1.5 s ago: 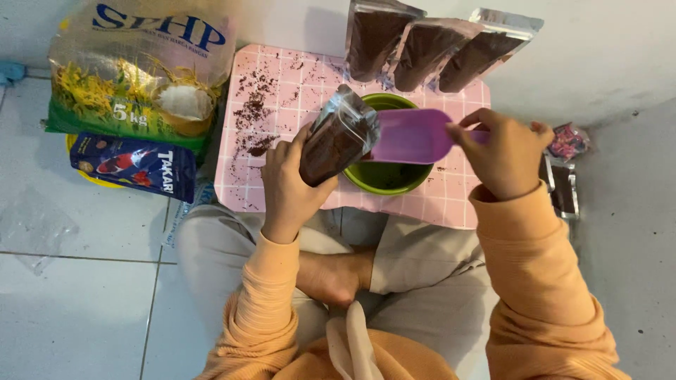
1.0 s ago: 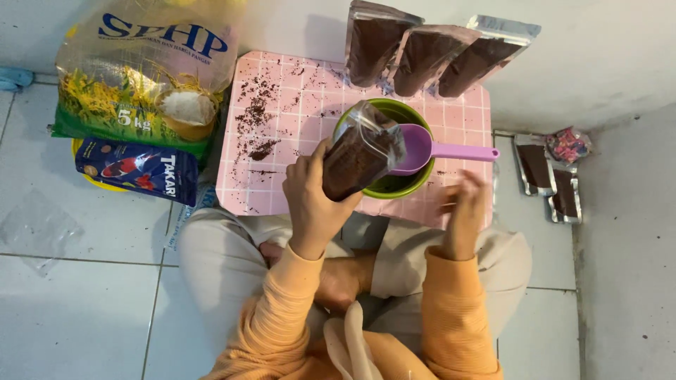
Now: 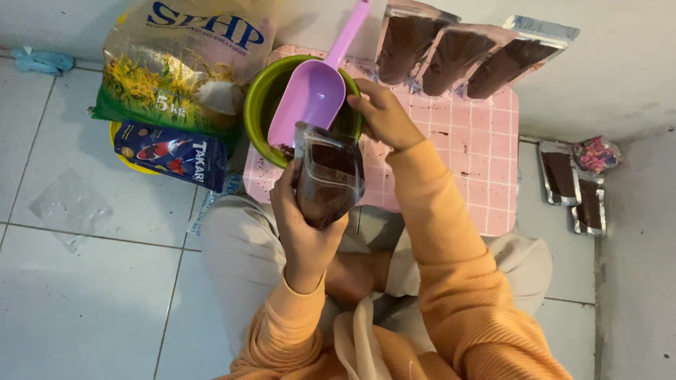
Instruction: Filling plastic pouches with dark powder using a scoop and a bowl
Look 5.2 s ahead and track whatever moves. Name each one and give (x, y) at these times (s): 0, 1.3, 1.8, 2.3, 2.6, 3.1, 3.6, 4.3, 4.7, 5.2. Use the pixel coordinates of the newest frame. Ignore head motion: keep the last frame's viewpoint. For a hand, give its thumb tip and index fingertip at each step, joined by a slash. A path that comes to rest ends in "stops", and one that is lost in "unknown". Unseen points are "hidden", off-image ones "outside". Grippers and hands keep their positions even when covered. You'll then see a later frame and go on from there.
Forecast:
clear and silver pouch of dark powder: (326, 177) (416, 153) (419, 155) (418, 157) (416, 162) stops
left hand: (342, 200)/(299, 162) (430, 176)/(387, 148) (411, 145)/(417, 128) (401, 136)/(409, 131) (395, 134)/(404, 139) (395, 128)/(403, 137) (400, 132)/(407, 144) (397, 130)/(405, 140) stops
right hand: (347, 98)/(337, 89) (424, 165)/(424, 161) (442, 152)/(445, 139) (456, 145)/(451, 143) (460, 145)/(454, 144) (458, 145)/(452, 144) (459, 147)/(451, 150) (446, 140)/(447, 147) (447, 139)/(447, 147) (430, 139)/(436, 138)

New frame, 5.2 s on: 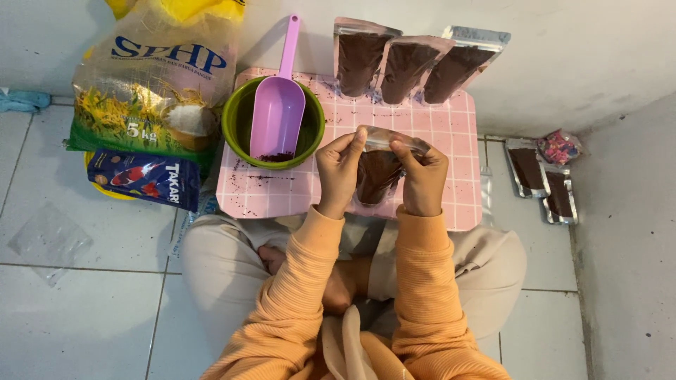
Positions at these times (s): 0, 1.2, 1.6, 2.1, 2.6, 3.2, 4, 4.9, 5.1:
clear and silver pouch of dark powder: (381, 166) (379, 166) (379, 166) (381, 164) (381, 162) (383, 164) (380, 153) (389, 179) (390, 180)
left hand: (361, 136)/(370, 141) (382, 133)/(376, 138) (383, 135)/(377, 147) (383, 135)/(379, 140) (389, 136)/(382, 135) (377, 127)/(378, 139) (353, 139)/(364, 161) (361, 179)/(363, 179) (363, 182)/(367, 186)
right hand: (386, 141)/(392, 139) (377, 146)/(386, 147) (377, 146)/(387, 146) (387, 139)/(394, 143) (408, 135)/(400, 140) (419, 139)/(403, 152) (407, 154)/(399, 163) (388, 168)/(394, 177) (382, 167)/(389, 169)

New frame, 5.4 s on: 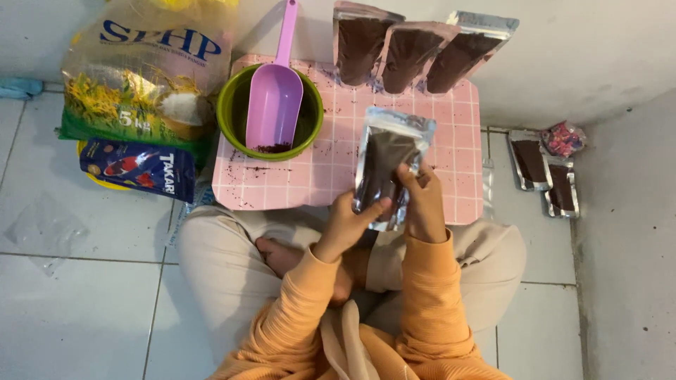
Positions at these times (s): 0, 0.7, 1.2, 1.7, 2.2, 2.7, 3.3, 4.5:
clear and silver pouch of dark powder: (389, 168) (387, 178) (383, 173) (390, 168) (387, 168) (390, 170) (402, 146) (393, 150)
left hand: (391, 197)/(376, 205) (387, 191)/(376, 185) (371, 156)/(370, 162) (391, 171)/(378, 172) (379, 168)/(371, 177) (379, 169)/(373, 183) (396, 192)/(373, 198) (364, 163)/(364, 180)
right hand: (392, 160)/(396, 149) (385, 179)/(389, 171) (386, 154)/(386, 179) (417, 143)/(407, 166) (440, 144)/(418, 168) (431, 144)/(417, 167) (402, 164)/(405, 167) (423, 163)/(409, 177)

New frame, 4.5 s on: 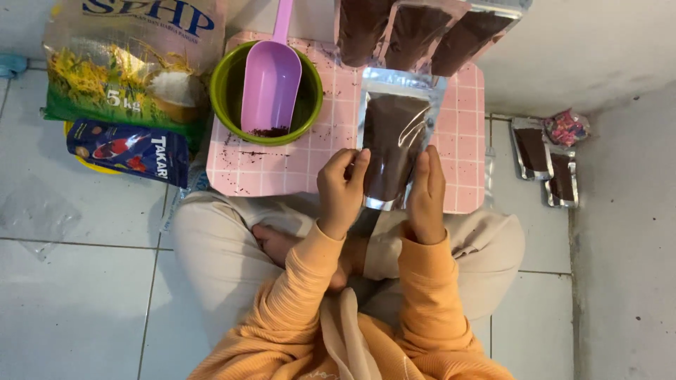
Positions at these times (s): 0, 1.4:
clear and silver pouch of dark powder: (395, 137) (388, 174)
left hand: (365, 151)/(365, 168) (375, 132)/(362, 157)

